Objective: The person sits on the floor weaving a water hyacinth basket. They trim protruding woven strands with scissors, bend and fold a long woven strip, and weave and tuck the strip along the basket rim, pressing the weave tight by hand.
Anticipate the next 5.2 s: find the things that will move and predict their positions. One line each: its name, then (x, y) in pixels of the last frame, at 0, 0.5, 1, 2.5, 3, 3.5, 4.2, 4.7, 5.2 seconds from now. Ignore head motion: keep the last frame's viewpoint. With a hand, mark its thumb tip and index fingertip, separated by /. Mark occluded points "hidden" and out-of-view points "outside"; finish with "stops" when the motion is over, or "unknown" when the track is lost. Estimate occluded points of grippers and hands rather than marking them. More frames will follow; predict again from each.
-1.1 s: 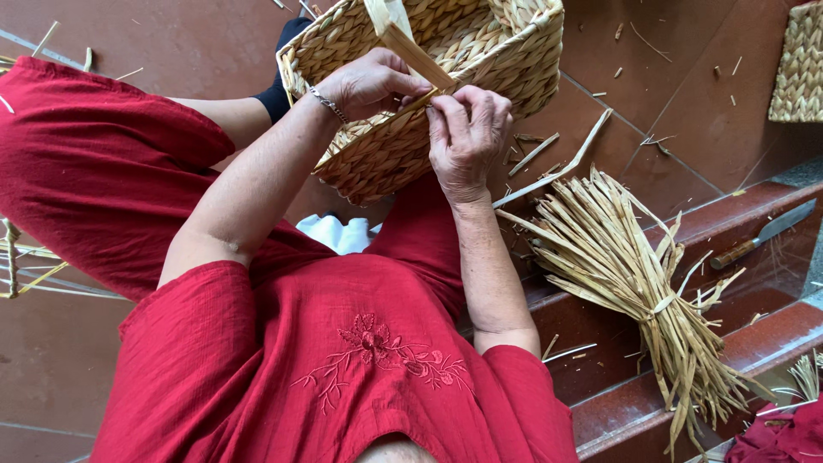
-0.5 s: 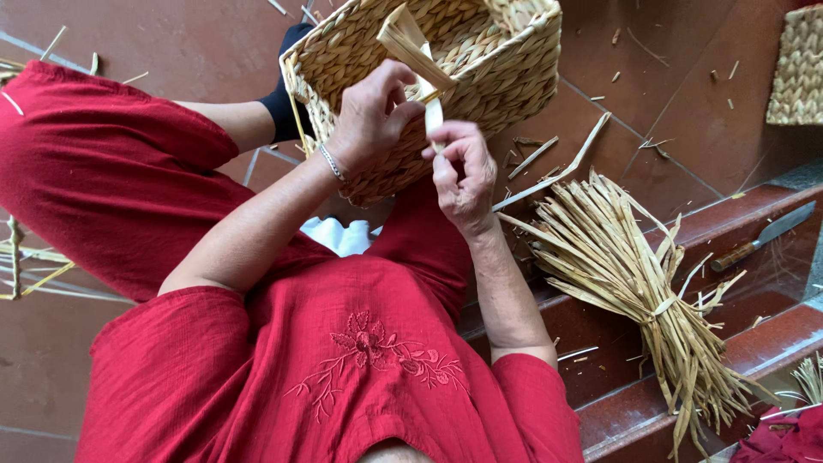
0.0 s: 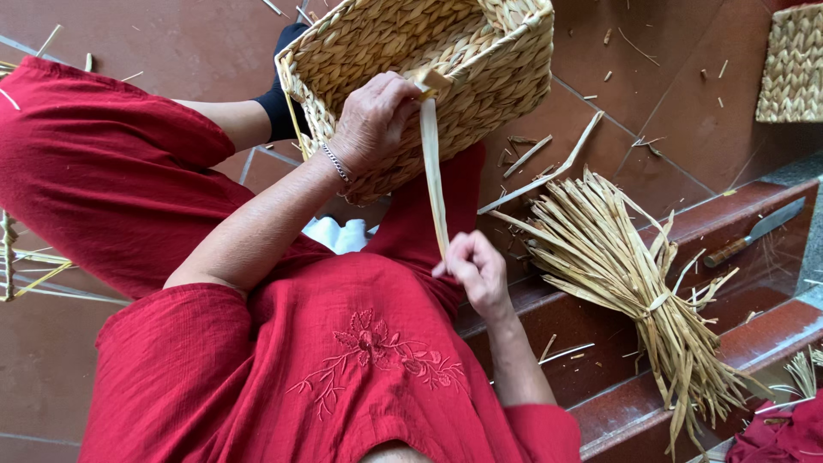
long flat water hyacinth strip: (432, 167) (433, 192) (410, 197) (360, 46) hidden hidden (367, 29) (385, 33) (376, 30)
left hand: (415, 103)/(413, 93) (412, 96)/(416, 72) (425, 99)/(424, 89) (389, 40)/(389, 50) unknown
right hand: (453, 258)/(456, 264) (455, 270)/(455, 271) (411, 154)/(415, 172) (422, 88)/(437, 74) (419, 110)/(460, 72) (409, 112)/(439, 111) (411, 112)/(429, 123) (411, 113)/(426, 114) (410, 115)/(425, 109)

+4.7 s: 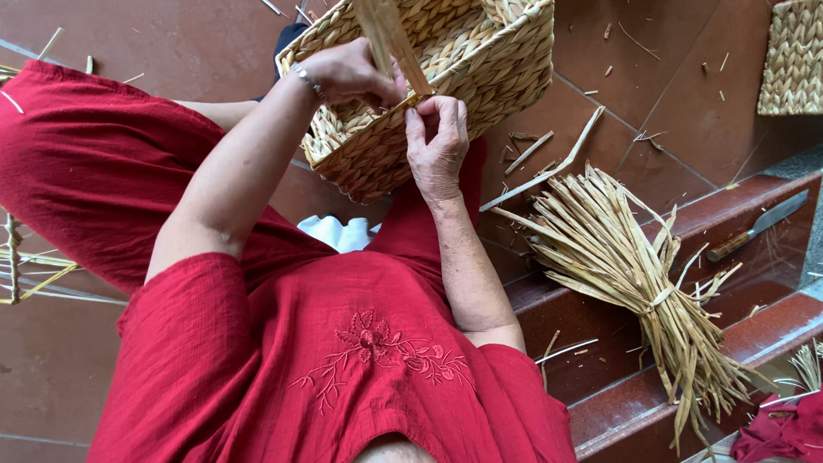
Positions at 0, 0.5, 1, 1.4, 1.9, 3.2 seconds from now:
long flat water hyacinth strip: (383, 28) (374, 26) (374, 31) (392, 46) (423, 184) (419, 150)
left hand: (409, 99)/(410, 90) (408, 91)/(417, 62) (410, 94)/(413, 69) (397, 110)/(384, 104) (394, 107)/(389, 102) (407, 104)/(412, 84)
right hand: (410, 108)/(425, 110) (409, 111)/(424, 105) (407, 112)/(414, 106) (427, 150)/(436, 153) (445, 276)/(447, 268) (413, 168)/(416, 188)

